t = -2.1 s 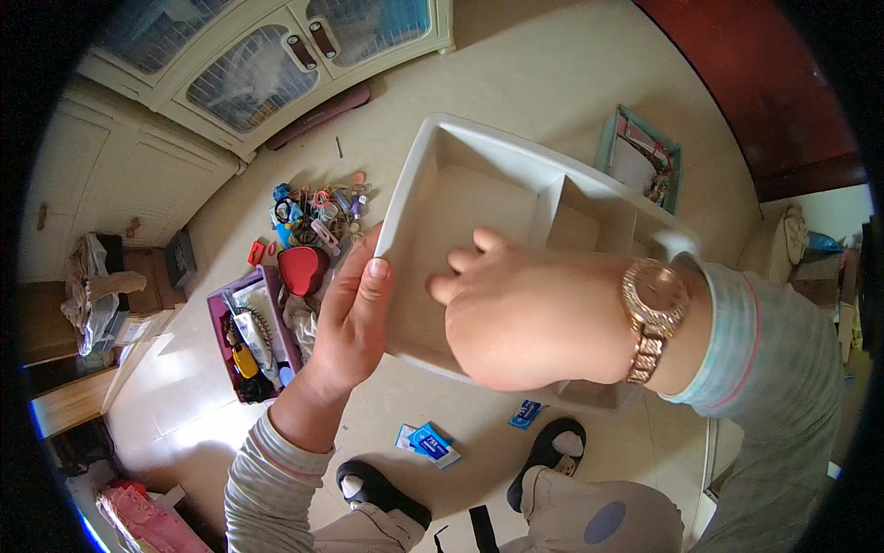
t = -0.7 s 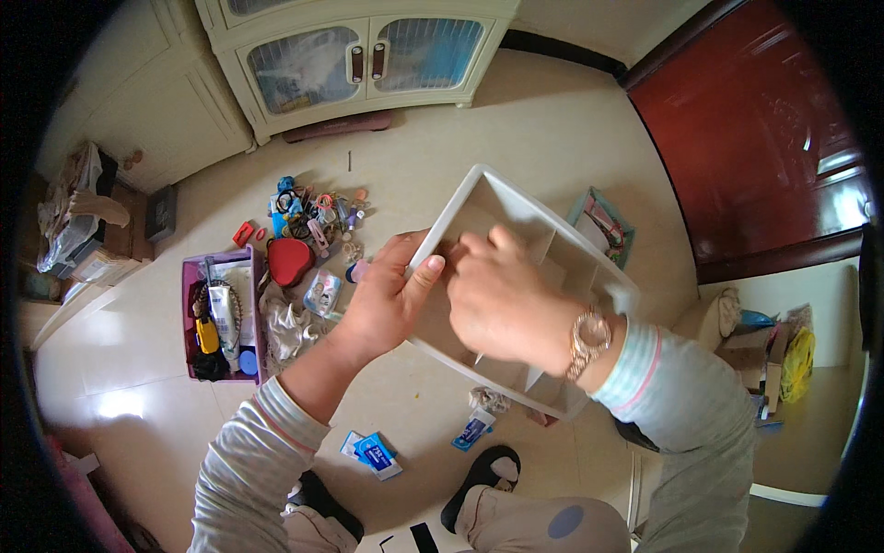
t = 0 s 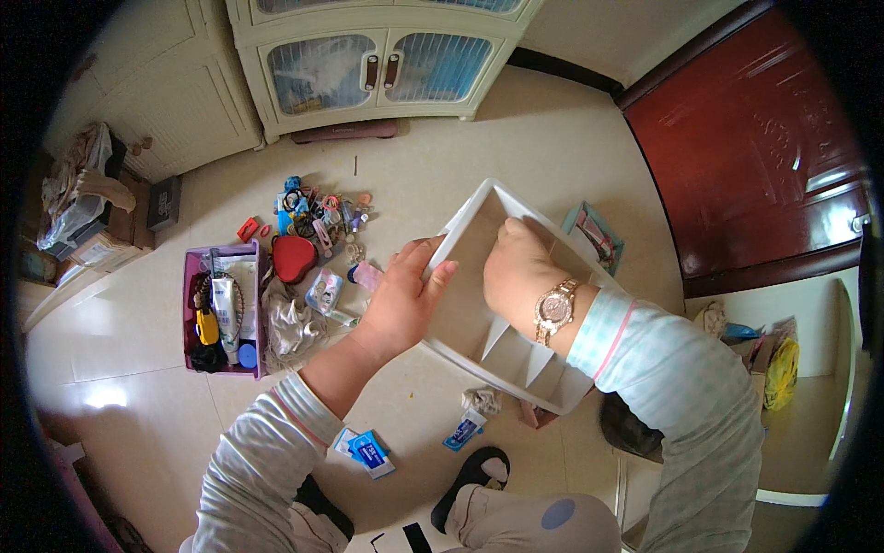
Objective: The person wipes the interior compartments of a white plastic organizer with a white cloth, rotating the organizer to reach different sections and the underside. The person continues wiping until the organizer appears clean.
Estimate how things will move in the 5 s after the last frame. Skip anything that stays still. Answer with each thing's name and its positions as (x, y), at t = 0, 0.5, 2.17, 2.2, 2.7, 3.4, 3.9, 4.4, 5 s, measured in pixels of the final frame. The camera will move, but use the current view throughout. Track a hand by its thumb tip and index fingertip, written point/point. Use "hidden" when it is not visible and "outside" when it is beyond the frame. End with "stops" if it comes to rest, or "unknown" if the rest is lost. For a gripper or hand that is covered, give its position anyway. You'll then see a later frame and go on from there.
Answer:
left hand: (451, 265)/(445, 245) (451, 260)/(445, 239) (460, 265)/(449, 237) (461, 265)/(449, 237) (456, 264)/(446, 239) (439, 265)/(432, 244) (432, 266)/(439, 246) (434, 276)/(438, 257) (431, 269)/(437, 249)
right hand: (514, 292)/(515, 281) (511, 291)/(513, 292) (538, 262)/(537, 252) (540, 256)/(538, 247) (500, 306)/(505, 300) (496, 369)/(489, 363) (467, 358)/(470, 351) (470, 382)/(480, 377) (468, 362)/(475, 361)

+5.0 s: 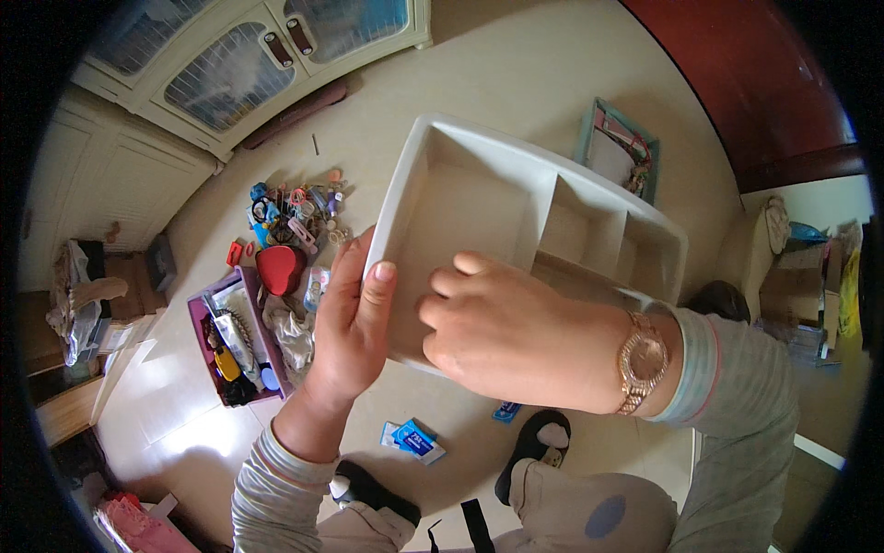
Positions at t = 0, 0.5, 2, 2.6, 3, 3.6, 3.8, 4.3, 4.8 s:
white cleaning wipe: hidden (506, 402) hidden hidden (523, 319) (557, 322) (568, 323) (557, 297) (578, 294)
left hand: (381, 260)/(394, 224) (388, 254)/(391, 218) (463, 370)/(477, 318) (472, 380)/(487, 320) (472, 384)/(488, 321) (481, 383)/(492, 316) (482, 385)/(496, 318) (483, 382)/(496, 315) (487, 380)/(500, 317)
right hand: (466, 361)/(476, 356) (516, 396)/(506, 396) (499, 408)/(480, 385) (504, 421)/(501, 365) (503, 429)/(519, 351) (545, 378)/(540, 352) (543, 392)/(537, 373) (561, 359)/(564, 344) (559, 295)/(564, 285)

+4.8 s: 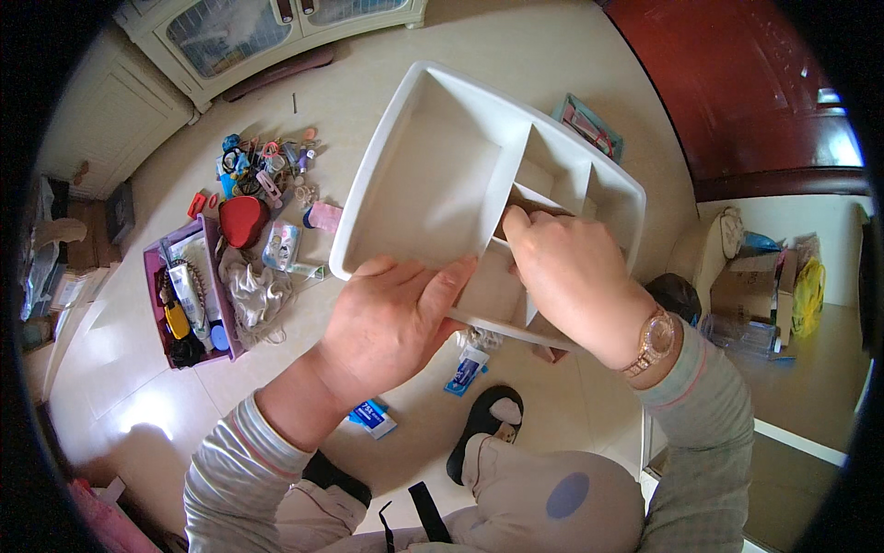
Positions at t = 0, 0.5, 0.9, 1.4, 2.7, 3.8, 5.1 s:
white cleaning wipe: (549, 238) (571, 235) (550, 275) (491, 252) (491, 253) hidden (488, 280)
left hand: (452, 330)/(471, 260) (449, 331)/(472, 257) (446, 331)/(468, 260) (441, 331)/(465, 257) (441, 329)/(463, 262) (434, 323)/(457, 257) (433, 323)/(460, 261)
right hand: (524, 253)/(530, 242) (550, 253)/(567, 211) (555, 277)/(555, 258) (505, 243)/(510, 236) (517, 253)/(525, 248) (474, 315)/(485, 302) (488, 339)/(463, 250)

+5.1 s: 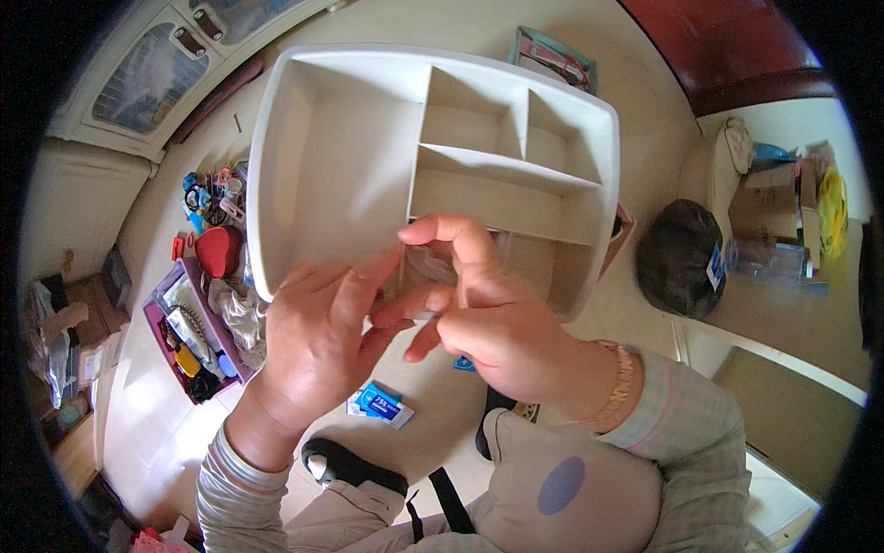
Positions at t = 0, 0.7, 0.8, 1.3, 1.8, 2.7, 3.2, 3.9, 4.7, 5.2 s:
white plastic organizer: (434, 180) (433, 185) (433, 183) (433, 182) (431, 185) (425, 177) (422, 174) stops
white cleaning wipe: (431, 263) (431, 282) (420, 277) (466, 257) (469, 256) (483, 248) (490, 250) (506, 247) hidden hidden
left hand: (395, 318)/(394, 249) (392, 315)/(389, 247) (392, 317)/(389, 247) (390, 316)/(388, 249) (403, 318)/(398, 247) (404, 332)/(399, 242) (406, 335)/(405, 245) (407, 333)/(402, 245) (400, 324)/(402, 246) (411, 326)/(407, 239)
right hand: (442, 332)/(399, 235) (454, 321)/(412, 253) (433, 323)/(406, 246) (445, 346)/(412, 284) (460, 328)/(431, 302) (470, 360)/(423, 295) (473, 364)/(453, 294) (477, 376)/(442, 302) (504, 340)/(481, 284) (516, 321)/(496, 306)

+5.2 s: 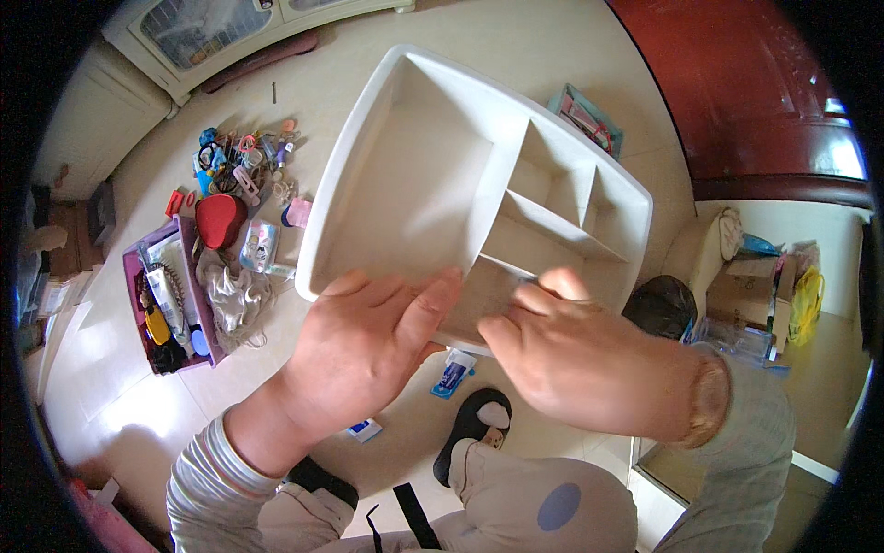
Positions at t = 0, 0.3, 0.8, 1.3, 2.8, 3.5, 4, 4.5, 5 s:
white plastic organizer: (475, 207) (481, 212) (478, 210) (473, 207) (464, 234) (473, 242) (507, 156) (510, 162) (484, 190)
white cleaning wipe: hidden (589, 337) hidden hidden (591, 345) (450, 311) (473, 190) (487, 188) (470, 243)
crumpled dirty wipe: hidden hidden hidden hidden hidden hidden (498, 344) (483, 366) (465, 378)
left hand: (429, 350)/(456, 269) (417, 354)/(448, 272) (416, 352)/(446, 275) (421, 349)/(452, 268) (382, 364)/(422, 288) (456, 396)/(485, 361) (472, 286)/(505, 260) (484, 278)/(522, 254) (469, 327)/(505, 305)
right hand: (528, 362)/(513, 346) (585, 340)/(579, 313) (503, 382)/(486, 350) (503, 363)/(497, 350) (575, 363)/(571, 333) (652, 356)/(658, 346) (467, 367)/(461, 348) (456, 384)/(448, 374) (441, 335)/(445, 329)

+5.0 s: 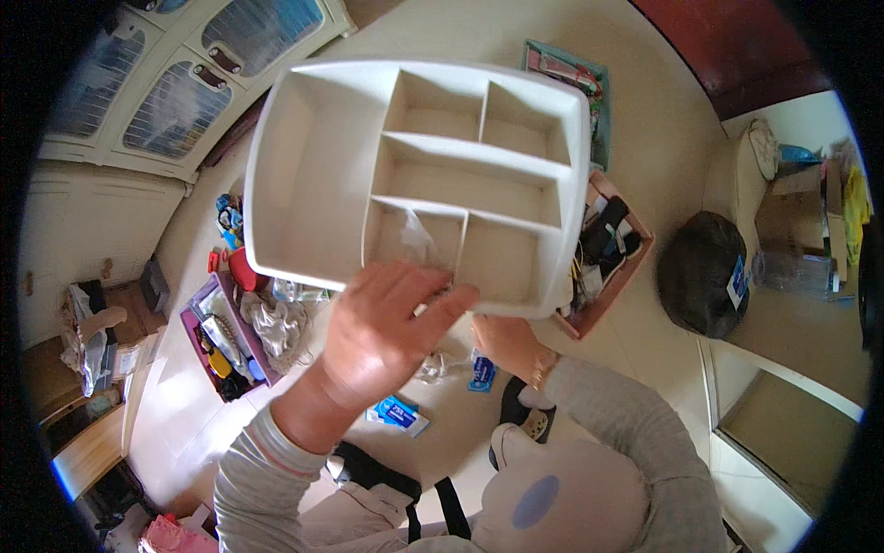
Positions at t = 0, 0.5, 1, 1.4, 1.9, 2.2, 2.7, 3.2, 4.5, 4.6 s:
white cleaning wipe: (416, 239) (426, 277) (445, 276) (442, 272) (440, 270) (447, 269) (443, 286) (450, 289) hidden hidden
left hand: (437, 318)/(464, 291) (426, 354)/(426, 332) (417, 329)/(412, 329) (413, 335)/(411, 332) (409, 332)/(416, 331) (418, 342)/(430, 341) (419, 342)/(430, 322) (422, 345)/(423, 332) (431, 335)/(419, 341) (421, 335)/(430, 328)
right hand: (474, 324)/(477, 317) (560, 420)/(547, 401) (468, 329)/(450, 310) (465, 341)/(460, 332) (452, 335)/(452, 330) (448, 329)/(442, 316) (479, 313)/(454, 302) (480, 349)/(473, 328) (468, 328)/(458, 305) (461, 327)/(452, 308)

